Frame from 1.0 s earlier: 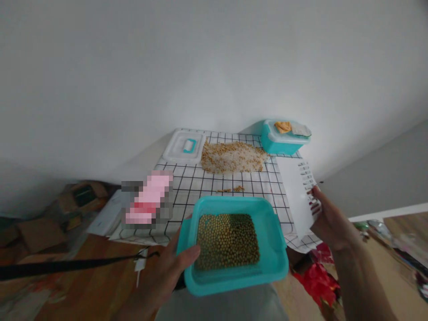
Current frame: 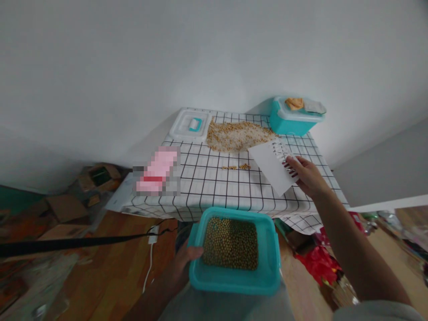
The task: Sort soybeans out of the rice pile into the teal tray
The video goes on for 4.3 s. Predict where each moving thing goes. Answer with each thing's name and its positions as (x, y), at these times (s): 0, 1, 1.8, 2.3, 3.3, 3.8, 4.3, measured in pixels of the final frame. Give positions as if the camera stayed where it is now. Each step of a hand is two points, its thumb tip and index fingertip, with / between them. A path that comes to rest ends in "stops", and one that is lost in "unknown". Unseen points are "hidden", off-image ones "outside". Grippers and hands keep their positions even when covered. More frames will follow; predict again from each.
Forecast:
open teal tray of soybeans: (235, 251) (234, 242) (237, 242) (236, 249) stops
white slotted plastic scraper: (274, 165) (272, 161) (267, 157) (247, 182) (258, 149) (244, 148) (243, 148)
left hand: (205, 246)/(215, 229) (205, 238)/(213, 232) (206, 232)/(215, 227) (206, 237)/(213, 230) (206, 234)/(211, 231) stops
right hand: (287, 158)/(286, 162) (286, 149)/(285, 156) (279, 144)/(277, 152) (252, 170)/(255, 176) (264, 137)/(266, 145) (249, 143)/(250, 145) (249, 147)/(251, 149)

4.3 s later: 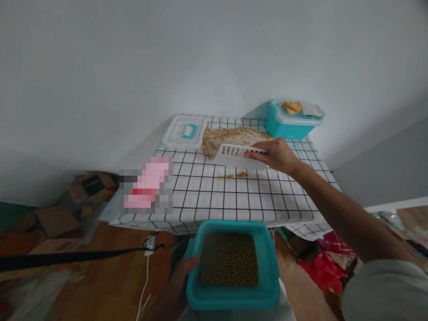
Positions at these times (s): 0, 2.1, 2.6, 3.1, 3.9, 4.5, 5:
white slotted plastic scraper: (240, 157) (237, 181) (245, 166) (239, 170) stops
right hand: (247, 157)/(248, 157) (256, 181)/(244, 179) (255, 169)/(246, 164) (248, 173)/(240, 169) (249, 179)/(241, 173) stops

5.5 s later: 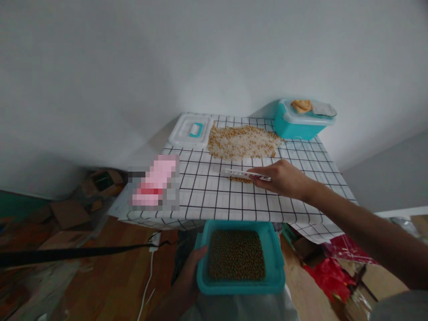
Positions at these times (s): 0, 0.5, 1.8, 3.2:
white slotted plastic scraper: (245, 175) (246, 183) (236, 237) (246, 181)
right hand: (255, 180)/(247, 173) (254, 186)/(245, 179) (261, 261)/(247, 240) (262, 189)/(251, 182)

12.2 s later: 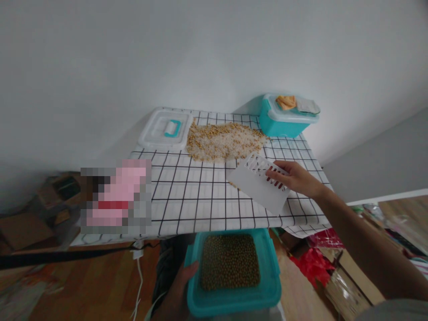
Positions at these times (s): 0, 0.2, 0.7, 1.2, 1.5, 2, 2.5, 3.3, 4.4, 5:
white slotted plastic scraper: (260, 183) (255, 185) (244, 212) (273, 161) (270, 172) (269, 161) (268, 159) (261, 154) (252, 155) (252, 159)
left hand: (202, 261)/(208, 251) (201, 258)/(207, 249) (196, 253)/(203, 244) (195, 253)/(200, 244) (194, 253)/(201, 244) (195, 254)/(202, 246) (194, 255)/(202, 248) (194, 255)/(201, 250) (196, 253)/(202, 245) (196, 253)/(203, 246)
right hand: (268, 173)/(266, 175) (262, 178)/(262, 180) (253, 205)/(253, 207) (279, 155)/(280, 158) (277, 161)/(276, 163) (275, 152)/(274, 154) (275, 150)/(274, 152) (268, 149)/(267, 150) (260, 153)/(261, 154) (260, 157)/(261, 158)

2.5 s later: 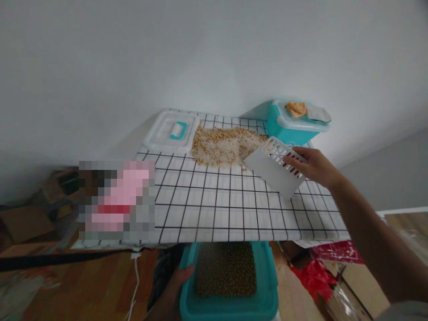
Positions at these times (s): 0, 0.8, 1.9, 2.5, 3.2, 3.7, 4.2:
white slotted plastic scraper: (276, 167) (269, 162) (260, 163) (260, 167) (259, 188) (249, 224) (256, 194)
right hand: (283, 159)/(282, 160) (276, 157)/(275, 158) (269, 162)/(269, 162) (268, 166)/(269, 166) (270, 194)/(267, 190) (275, 244)/(265, 237) (270, 205)/(264, 200)

